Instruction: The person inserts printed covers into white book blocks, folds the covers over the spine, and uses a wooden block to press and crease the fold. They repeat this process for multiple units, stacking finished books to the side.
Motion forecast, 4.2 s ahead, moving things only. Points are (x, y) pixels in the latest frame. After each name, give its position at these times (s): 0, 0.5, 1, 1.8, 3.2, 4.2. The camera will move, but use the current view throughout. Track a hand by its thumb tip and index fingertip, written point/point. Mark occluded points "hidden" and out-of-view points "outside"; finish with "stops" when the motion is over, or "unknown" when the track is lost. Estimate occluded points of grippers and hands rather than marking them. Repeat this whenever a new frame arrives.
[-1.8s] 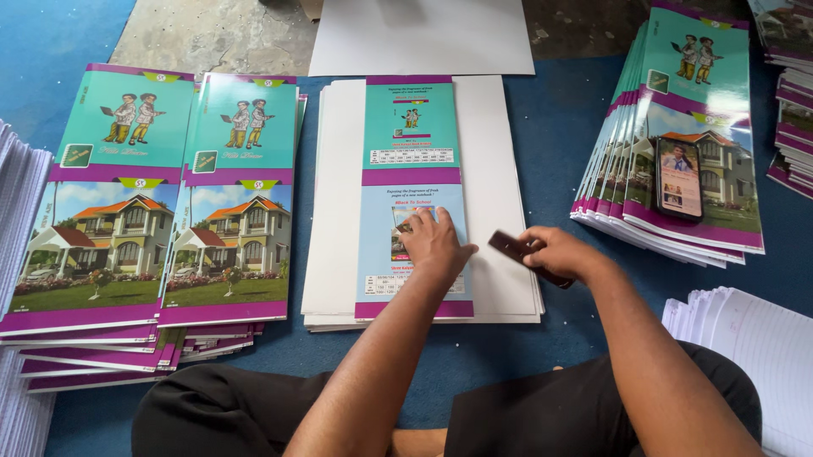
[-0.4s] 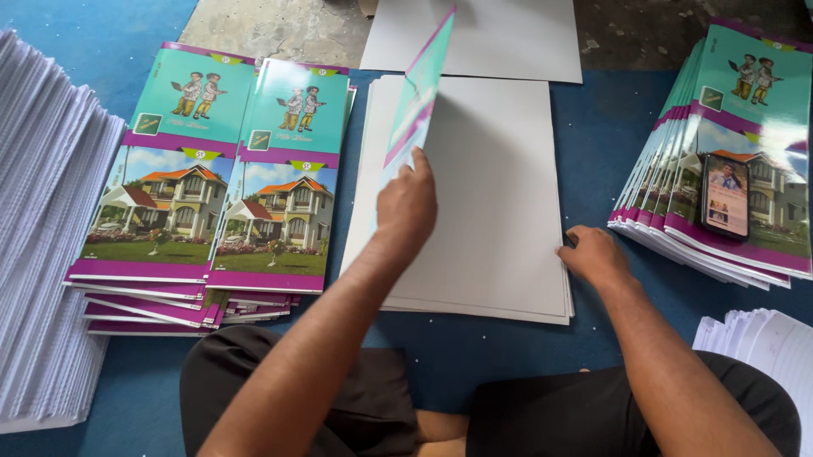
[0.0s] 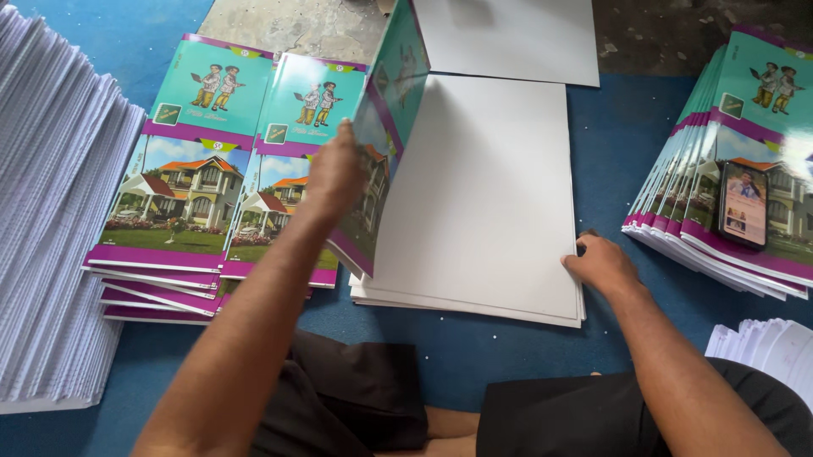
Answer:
teal and purple printed book cover: (381, 142) (304, 150) (295, 169) stops
flat dark wooden creasing block: (588, 237) (570, 229) stops
left hand: (349, 153)/(341, 118) (254, 174)/(249, 145) (239, 213)/(231, 185) (310, 204)/(300, 186) (368, 223)/(361, 226) (366, 216)/(357, 225)
right hand: (564, 260)/(577, 244) (564, 260)/(576, 247) (561, 254)/(579, 245) (533, 254)/(567, 246) (551, 240)/(565, 248) (566, 227)/(565, 222)

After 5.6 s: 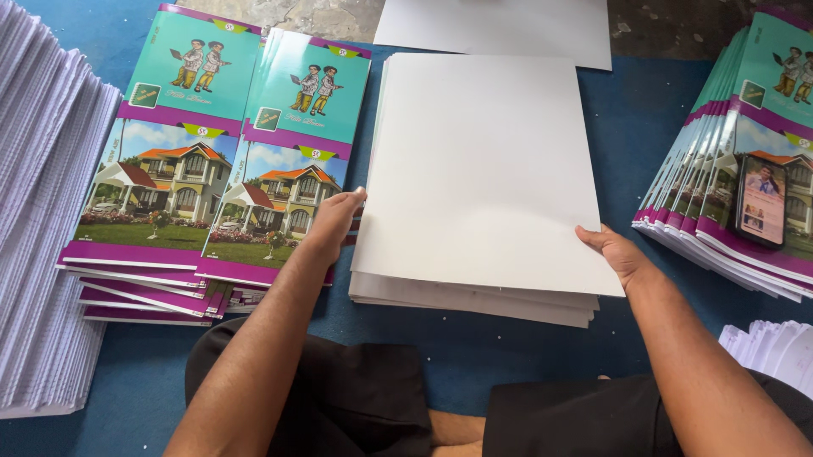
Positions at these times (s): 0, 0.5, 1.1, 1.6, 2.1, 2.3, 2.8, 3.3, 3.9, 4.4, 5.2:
teal and purple printed book cover: (481, 169) (482, 171) (483, 171) (489, 173) (493, 178) (504, 180) (509, 175) (499, 174) (498, 178) (481, 159) (468, 156)
left hand: (362, 191)/(368, 201) (377, 207)/(371, 218) (379, 231)/(379, 233) (390, 237)/(386, 242) (382, 220)/(378, 203) (392, 219)/(391, 207) (424, 226)/(403, 215) (430, 214)/(436, 212) (428, 197)/(434, 212) (425, 156)/(435, 193) (437, 176)/(433, 188)
right hand: (577, 228)/(575, 225) (571, 232)/(567, 232) (568, 230)/(561, 234) (584, 225)/(587, 221) (601, 225)/(612, 209) (627, 205)/(627, 201) (636, 168)/(631, 166) (603, 160)/(605, 136) (481, 184)/(495, 153) (436, 198)/(446, 167) (458, 177)/(470, 149)

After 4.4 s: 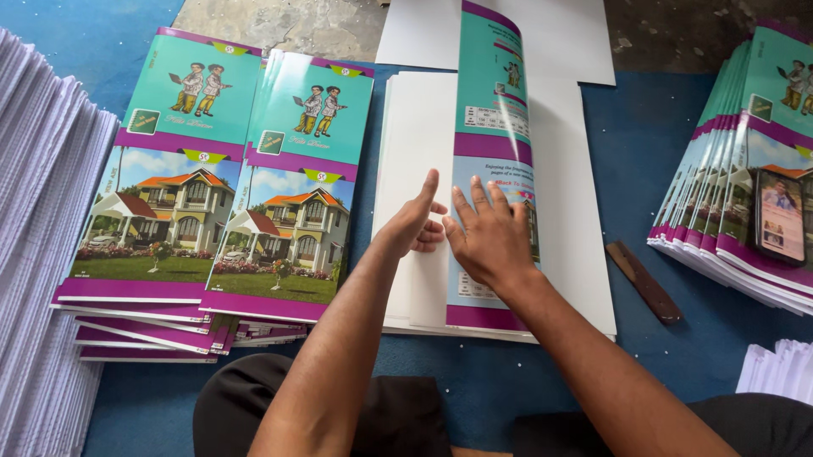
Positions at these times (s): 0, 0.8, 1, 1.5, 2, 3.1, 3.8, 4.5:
teal and purple printed book cover: (490, 178) (474, 173) (476, 176) (475, 176) (474, 181) (472, 184) (472, 188) (471, 181)
left hand: (433, 176)/(443, 213) (445, 195)/(440, 207) (445, 197)/(437, 208) (440, 203)/(419, 215) (437, 217)/(415, 215) (433, 219)/(416, 214) (439, 206)/(441, 197) (456, 246)/(451, 198)
right hand: (449, 222)/(457, 189) (468, 197)/(479, 168) (482, 188)/(509, 149) (477, 192)/(507, 152) (471, 199)/(498, 157) (469, 202)/(498, 160) (465, 203)/(492, 165) (466, 208)/(488, 172)

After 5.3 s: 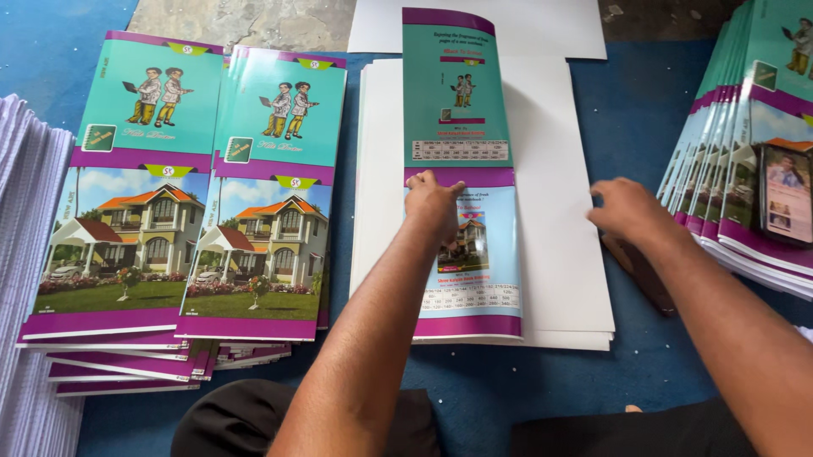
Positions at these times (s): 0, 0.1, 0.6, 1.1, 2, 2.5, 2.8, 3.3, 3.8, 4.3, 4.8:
flat dark wooden creasing block: (639, 273) (639, 273) (635, 269) (530, 200) (502, 142) (497, 95) (494, 71) (494, 60) (499, 112) (504, 153) (509, 187)
left hand: (447, 251)/(460, 185) (448, 251)/(461, 185) (448, 252)/(461, 183) (447, 253)/(459, 184) (443, 229)/(459, 183) (443, 243)/(457, 183) (444, 233)/(457, 176) (447, 231)/(452, 179) (438, 239)/(454, 178) (447, 248)/(451, 179) (442, 247)/(449, 181)
right hand: (592, 214)/(592, 191) (614, 228)/(615, 207) (623, 268)/(636, 259) (538, 203)/(513, 180) (509, 150)/(488, 132) (503, 103)/(490, 84) (504, 80)/(496, 62) (501, 69)/(501, 47) (503, 120)/(492, 102) (506, 164)/(493, 142) (509, 194)/(495, 175)

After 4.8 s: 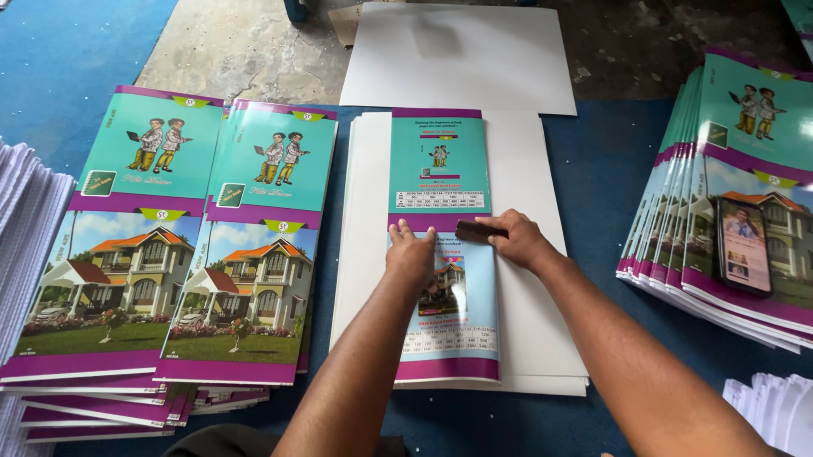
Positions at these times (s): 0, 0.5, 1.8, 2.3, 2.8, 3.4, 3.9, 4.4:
teal and purple printed book cover: (442, 234) (446, 229) (445, 231) (445, 235) (448, 238) (442, 236) (418, 217) (340, 205)
flat dark wooden creasing block: (489, 234) (492, 291) (513, 438) outside (662, 377) outside stops
left hand: (426, 290)/(433, 227) (429, 280)/(435, 223) (430, 286)/(434, 224) (436, 270)/(432, 257) (463, 276)/(460, 268) (505, 309)/(471, 257) (449, 275)/(437, 238) (299, 241)/(290, 195)
right hand: (491, 240)/(477, 221) (498, 270)/(479, 250) (520, 372)/(486, 369) (534, 349)/(510, 329) (608, 288)/(615, 271) (563, 299)/(592, 285) (553, 304)/(587, 290) (555, 303)/(581, 294)

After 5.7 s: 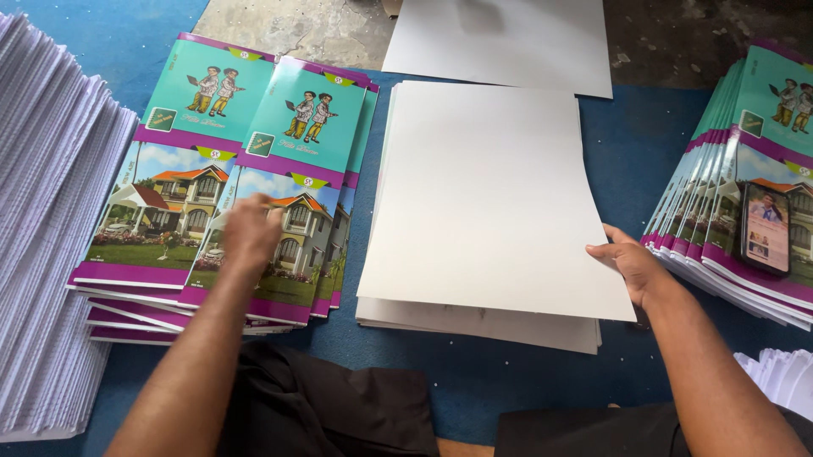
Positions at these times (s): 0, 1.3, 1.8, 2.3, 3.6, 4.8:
teal and purple printed book cover: (489, 197) (517, 196) (515, 191) (476, 188) (434, 167) (429, 168)
left hand: (279, 211)/(269, 204) (404, 231)/(394, 212) (411, 231)/(402, 209) (407, 231)/(402, 208) (423, 206)/(419, 212) (402, 212)/(400, 206)
right hand: (587, 247)/(590, 229) (624, 221)/(620, 214) (607, 198)/(606, 189) (547, 193)/(560, 171) (427, 224)/(430, 196) (439, 200)/(463, 160)

